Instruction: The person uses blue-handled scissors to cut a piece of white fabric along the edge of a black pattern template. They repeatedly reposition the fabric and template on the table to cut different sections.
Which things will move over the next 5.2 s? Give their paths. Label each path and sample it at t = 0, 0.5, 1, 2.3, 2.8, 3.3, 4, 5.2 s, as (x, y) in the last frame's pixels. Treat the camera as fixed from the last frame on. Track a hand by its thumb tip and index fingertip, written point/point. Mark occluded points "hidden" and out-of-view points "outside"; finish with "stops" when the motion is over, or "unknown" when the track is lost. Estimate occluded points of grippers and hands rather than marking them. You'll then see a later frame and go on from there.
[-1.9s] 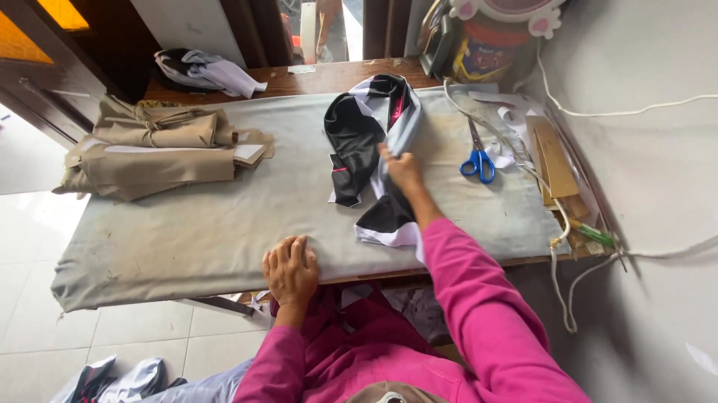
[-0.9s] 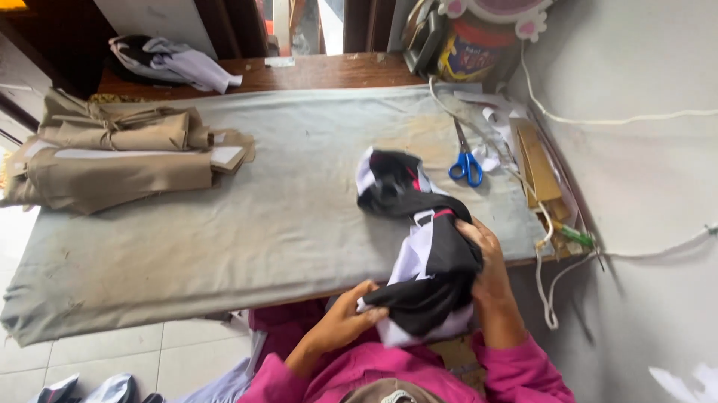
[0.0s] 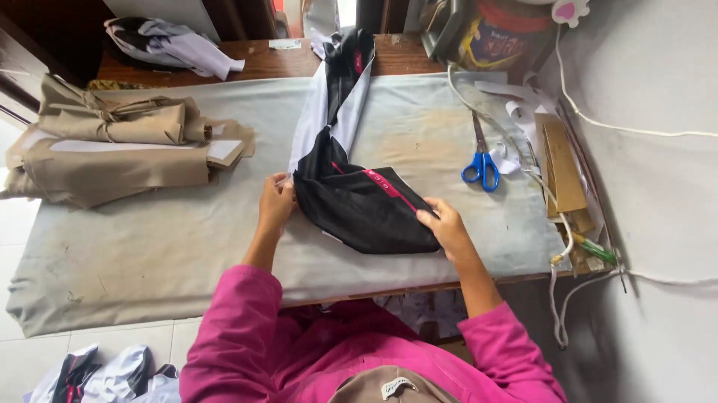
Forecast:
black and white fabric with pink stripe: (342, 179) (359, 208) (375, 119) (371, 164) (394, 165) (390, 158) (383, 161) (376, 174)
blue-handled scissors: (480, 157) (480, 157) (480, 157) (480, 157) (480, 157) (480, 157) (480, 157) (499, 194)
left hand: (298, 182)/(291, 178) (325, 222)/(329, 210) (293, 96)/(302, 78) (293, 154)/(298, 147) (301, 182)/(295, 180) (294, 174)/(278, 174) (294, 169)/(281, 157) (321, 271)/(328, 269)
right hand: (421, 208)/(426, 197) (447, 300)/(447, 303) (458, 148)/(456, 143) (460, 96)/(465, 91) (433, 179)/(437, 176) (361, 255)/(361, 242) (351, 244)/(347, 249) (502, 210)/(502, 214)

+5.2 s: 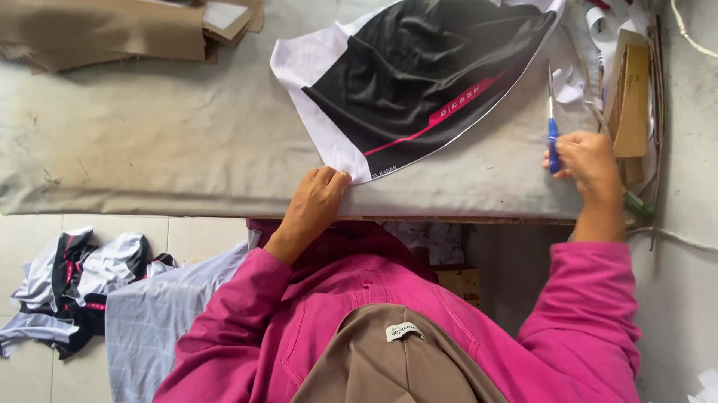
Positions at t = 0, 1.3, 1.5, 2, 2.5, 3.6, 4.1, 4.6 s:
black and white fabric with pink stripe: (421, 76) (410, 80) (408, 79) stops
blue-handled scissors: (552, 125) (421, 264) (401, 261) (383, 244) (383, 244) (383, 234) (391, 219) (392, 205)
left hand: (337, 186)/(345, 185) (352, 187)/(344, 161) (345, 186)/(330, 155) (343, 188)/(329, 157) stops
right hand: (550, 145)/(546, 151) (443, 287)/(428, 290) (424, 281)/(410, 285) (399, 260)/(391, 272) (395, 263)/(398, 272) (395, 256)/(402, 267) (414, 240)/(420, 254) (414, 230)/(426, 237)

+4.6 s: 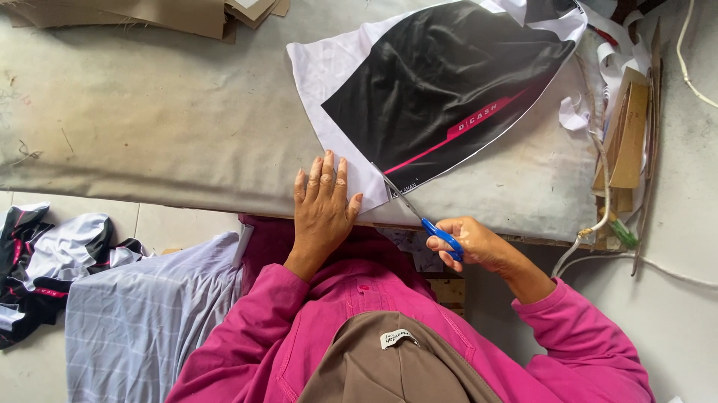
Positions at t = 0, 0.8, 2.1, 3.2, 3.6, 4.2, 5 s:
blue-handled scissors: (424, 221) (418, 211) (387, 187) (374, 167) (366, 158) (355, 144) (554, 158)
left hand: (361, 194)/(344, 161) (361, 194)/(344, 161) (358, 195)/(343, 162) (358, 195)/(342, 162) (357, 194)/(341, 162) (357, 195)/(342, 163) (197, 135)/(165, 120)
right hand: (426, 243)/(436, 251) (418, 230)/(431, 237) (383, 207)/(396, 216) (369, 187)/(383, 195) (364, 178)/(378, 188) (351, 164)/(367, 172) (535, 186)/(551, 183)

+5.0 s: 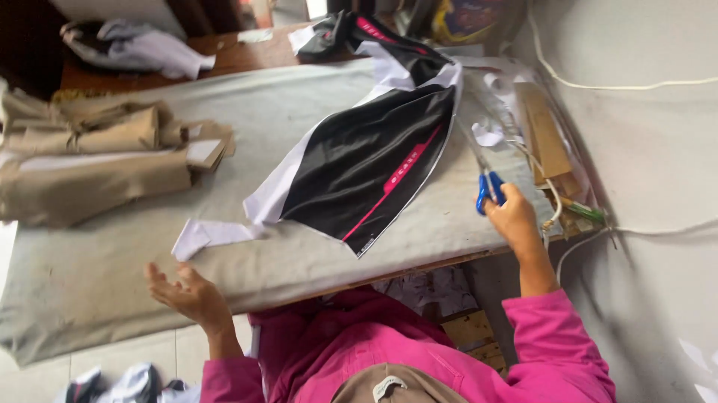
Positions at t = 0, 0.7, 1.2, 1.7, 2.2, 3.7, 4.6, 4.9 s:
black and white fabric with pink stripe: (370, 157) (363, 156) (389, 145) (394, 110) (330, 129) (349, 147) (346, 163) (335, 158)
blue-handled scissors: (486, 174) (508, 169) (508, 169) (508, 169) (508, 169) (508, 169) (514, 202) (426, 280)
left hand: (183, 264)/(157, 262) (268, 232)/(265, 238) (310, 197)/(311, 204) (304, 149)/(309, 157) (266, 139)/(267, 135) (333, 264)/(330, 262) (329, 251)/(324, 232) (326, 254)/(314, 234)
right hand: (479, 202)/(493, 194) (390, 196)/(391, 193) (418, 124)/(420, 115) (371, 69)/(379, 67) (292, 33)/(292, 2) (440, 184)/(442, 184) (520, 225)/(519, 222) (451, 304)/(432, 311)

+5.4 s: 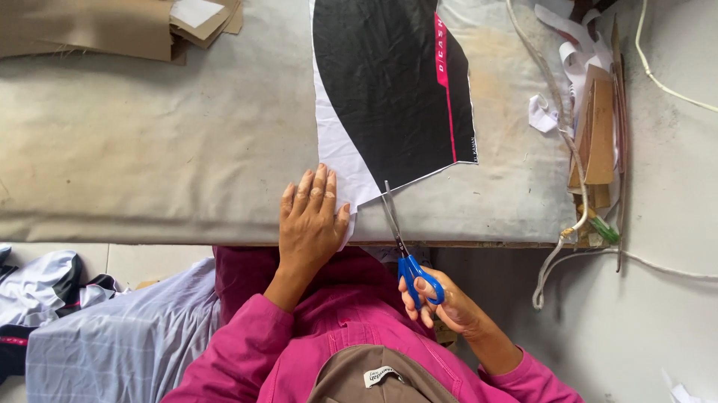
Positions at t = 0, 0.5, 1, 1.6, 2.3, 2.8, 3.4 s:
blue-handled scissors: (404, 253) (402, 248) (401, 238) (402, 231) (403, 221) (400, 217) (399, 209)
right hand: (417, 280)/(400, 289) (401, 274)/(402, 283) (402, 263)/(406, 273) (404, 254)/(408, 265) (404, 243)/(409, 253) (399, 242)/(411, 252) (396, 231)/(408, 240)

